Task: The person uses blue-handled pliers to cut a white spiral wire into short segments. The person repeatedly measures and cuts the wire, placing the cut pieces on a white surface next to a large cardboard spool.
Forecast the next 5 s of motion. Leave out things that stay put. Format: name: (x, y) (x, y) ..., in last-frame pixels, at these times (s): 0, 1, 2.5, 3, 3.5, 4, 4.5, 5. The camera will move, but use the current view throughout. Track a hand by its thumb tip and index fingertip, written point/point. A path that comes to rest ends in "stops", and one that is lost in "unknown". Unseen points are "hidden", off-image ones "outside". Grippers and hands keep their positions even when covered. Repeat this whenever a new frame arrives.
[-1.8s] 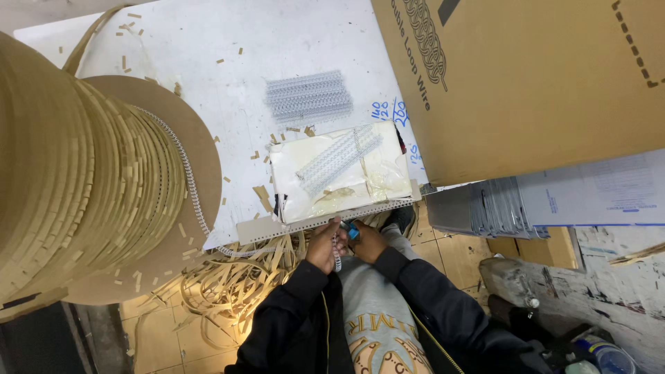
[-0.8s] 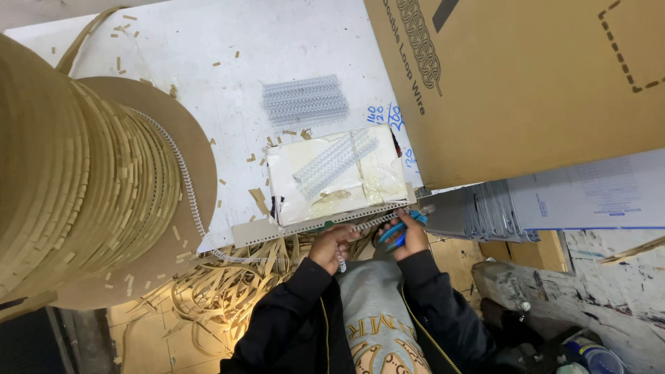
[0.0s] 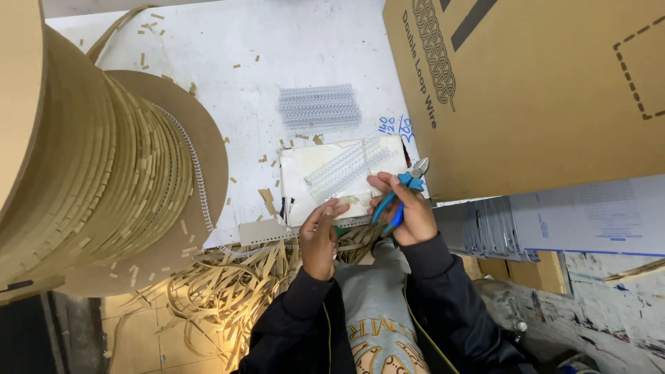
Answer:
blue-handled pliers: (402, 188) (402, 242) (401, 243) (412, 240) (415, 228) (417, 230) (352, 243) (352, 242)
long white spiral wire: (335, 252) (368, 254) (365, 259) (376, 248) (348, 236) (333, 230) (332, 260) (335, 257)
short white spiral wire segment: (348, 183) (360, 167) (348, 172) (343, 176) stops
left hand: (326, 209)/(336, 198) (352, 188)/(349, 185) (339, 198)/(333, 200) (393, 252)/(384, 239) (341, 254)/(336, 264) (335, 228)/(336, 249) (335, 232)/(343, 237) (339, 229)/(346, 240)
right hand: (393, 178)/(378, 175) (376, 243)/(378, 241) (375, 244)/(375, 242) (390, 235)/(390, 235) (400, 215)/(401, 220) (403, 217)/(403, 226) (350, 250)/(352, 240) (347, 251)/(350, 245)

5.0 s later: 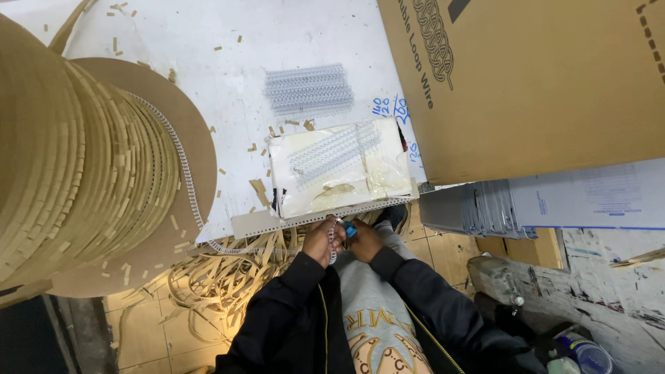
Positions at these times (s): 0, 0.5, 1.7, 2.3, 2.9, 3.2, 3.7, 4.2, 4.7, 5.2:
blue-handled pliers: (349, 229) (380, 224) (417, 215) (400, 185) (376, 226) (393, 224) (416, 208) (414, 214) (349, 228) (350, 233)
long white spiral wire: (332, 245) (336, 251) (336, 255) (331, 252) (336, 254) (361, 233) (341, 221) (326, 217) (329, 247) (336, 250)
short white spiral wire segment: hidden (370, 207) (372, 214) (339, 162) hidden hidden hidden hidden hidden hidden
left hand: (335, 216)/(342, 227) (340, 214)/(341, 221) (347, 221)/(349, 221) (317, 197)/(316, 184) (342, 202)/(365, 207) (365, 232)/(365, 237) (332, 235)/(333, 245) (328, 218)/(332, 235) (334, 219)/(339, 226) (342, 211)/(340, 228)
right hand: (344, 238)/(347, 231) (363, 222)/(365, 231) (400, 205)/(400, 209) (385, 178)/(377, 170) (344, 238)/(346, 232) (373, 220)/(374, 224) (398, 200)/(403, 202) (400, 203)/(396, 212) (346, 235)/(350, 221) (344, 233)/(352, 242)

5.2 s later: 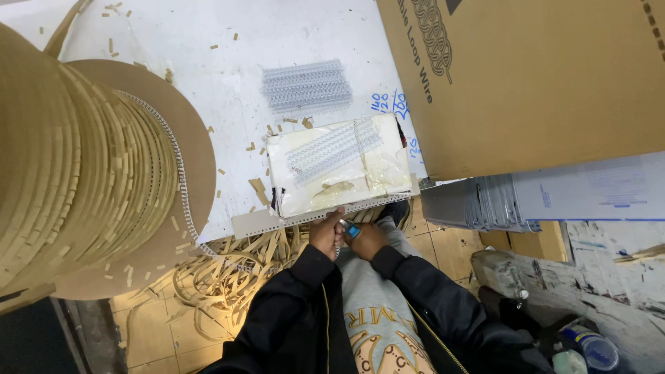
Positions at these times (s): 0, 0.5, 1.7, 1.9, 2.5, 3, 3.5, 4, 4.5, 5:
blue-handled pliers: (351, 230) (410, 208) (393, 165) (387, 190) (407, 210) (412, 208) (382, 221) (349, 223) (354, 233) (417, 206)
long white spiral wire: (337, 247) (340, 251) (325, 245) (330, 258) (367, 219) (334, 216) (326, 242) (332, 241) (336, 245) (337, 250)
short white spiral wire segment: (374, 203) (372, 203) (336, 158) hidden hidden hidden hidden hidden hidden hidden
left hand: (342, 208)/(340, 226) (341, 212)/(345, 212) (310, 193)/(307, 176) (327, 204)/(342, 198) (363, 233)/(364, 236) (325, 227)/(330, 235) (331, 218)/(338, 223) (334, 219)/(340, 222) (340, 209)/(344, 215) (341, 215)/(344, 211)
right hand: (344, 230)/(353, 239) (400, 195)/(395, 205) (379, 161)/(368, 155) (366, 195)/(362, 189) (390, 201)/(392, 204) (398, 197)/(395, 203) (367, 220)/(369, 228) (343, 231)/(347, 227) (343, 232)/(352, 243) (401, 192)/(398, 201)

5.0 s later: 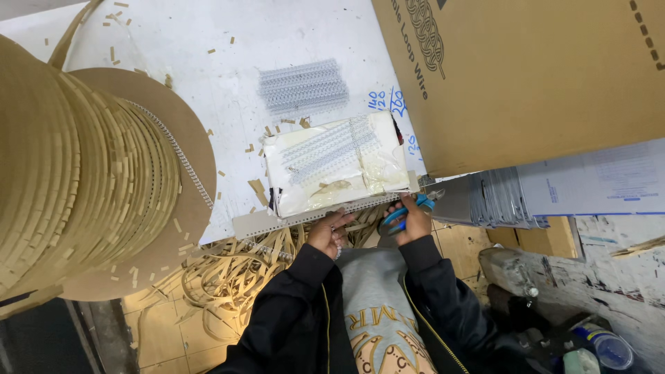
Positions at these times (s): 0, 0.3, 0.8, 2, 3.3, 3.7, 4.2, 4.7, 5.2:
blue-handled pliers: (418, 204) (417, 204) (417, 183) (359, 238) (375, 231) (378, 236) (405, 241) (419, 208) (419, 203)
long white spiral wire: (338, 249) (337, 248) (322, 247) (321, 263) outside (349, 246) (369, 250) (355, 229) (332, 216)
short white spiral wire segment: (371, 204) (370, 204) (354, 171) hidden hidden hidden hidden hidden hidden
left hand: (341, 214)/(344, 210) (340, 213)/(344, 211) (318, 201)/(316, 186) (318, 270)/(314, 274) outside/(16, 353) (358, 254)/(342, 270) (379, 247)/(364, 256) (344, 251)/(333, 259) (325, 219)/(324, 238)
right hand: (401, 190)/(398, 199) (400, 194)/(399, 201) (400, 177)/(399, 167) (339, 253)/(336, 251) (361, 240)/(358, 244) (363, 244)/(352, 239) (383, 247)/(378, 238) (404, 200)/(407, 200) (402, 196)/(407, 199)

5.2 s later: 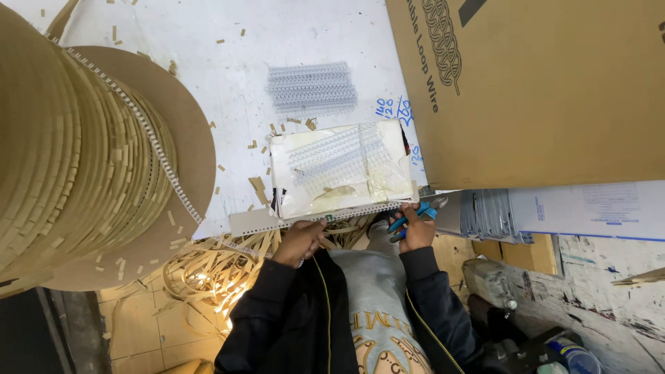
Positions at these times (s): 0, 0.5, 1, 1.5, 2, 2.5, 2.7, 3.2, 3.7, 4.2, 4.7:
blue-handled pliers: (420, 212) (359, 235) (347, 229) (412, 219) (415, 218) (414, 212) (421, 212) (408, 181) (359, 245) (411, 217) (410, 215)
long white spiral wire: (332, 218) (323, 252) (329, 257) (347, 249) (344, 252) (323, 259) (325, 258) (322, 253) (343, 251) (335, 226) (327, 216)
short white spiral wire segment: hidden hidden (371, 209) (377, 208) (379, 209) (358, 216) (358, 212) (344, 170) hidden hidden hidden
left hand: (326, 221)/(323, 240) (329, 220)/(338, 225) (338, 215)/(337, 226) (350, 211)/(353, 213) (353, 213)/(356, 218) (336, 224)/(342, 216) (325, 217)/(333, 209) (311, 204)/(306, 182) (349, 219)/(357, 240) (324, 239)/(318, 241) (324, 219)/(324, 237)
right hand: (403, 204)/(408, 207) (350, 239)/(354, 238) (339, 235)/(345, 234) (403, 199)/(396, 220) (406, 202)/(403, 209) (400, 203)/(397, 208) (404, 201)/(399, 202) (390, 178)/(383, 167) (335, 252)/(341, 252) (397, 204)/(394, 210) (394, 201)/(390, 207)

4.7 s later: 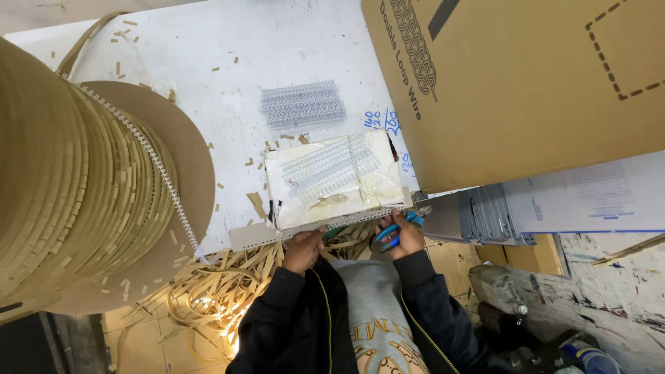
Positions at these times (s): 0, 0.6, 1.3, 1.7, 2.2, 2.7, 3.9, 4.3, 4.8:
blue-handled pliers: (408, 220) (359, 241) (351, 249) (408, 221) (407, 219) (419, 216) (387, 231) (410, 219) (409, 219)
long white spiral wire: (327, 225) (325, 252) (332, 256) (333, 259) (332, 257) (311, 254) (353, 239) (335, 236) (326, 230)
left hand: (323, 228)/(325, 246) (327, 230)/(335, 233) (336, 224)/(341, 226) (335, 226)/(339, 225) (335, 225)/(341, 225) (328, 227)/(333, 218) (351, 243)/(354, 248) (324, 248)/(328, 253) (330, 230)/(330, 250)
right hand: (391, 207)/(388, 213) (351, 250)/(352, 245) (337, 249)/(348, 254) (402, 206)/(396, 216) (400, 204)/(397, 214) (406, 206)/(399, 207) (366, 230)/(369, 232) (391, 209)/(395, 213) (393, 208)/(394, 215)

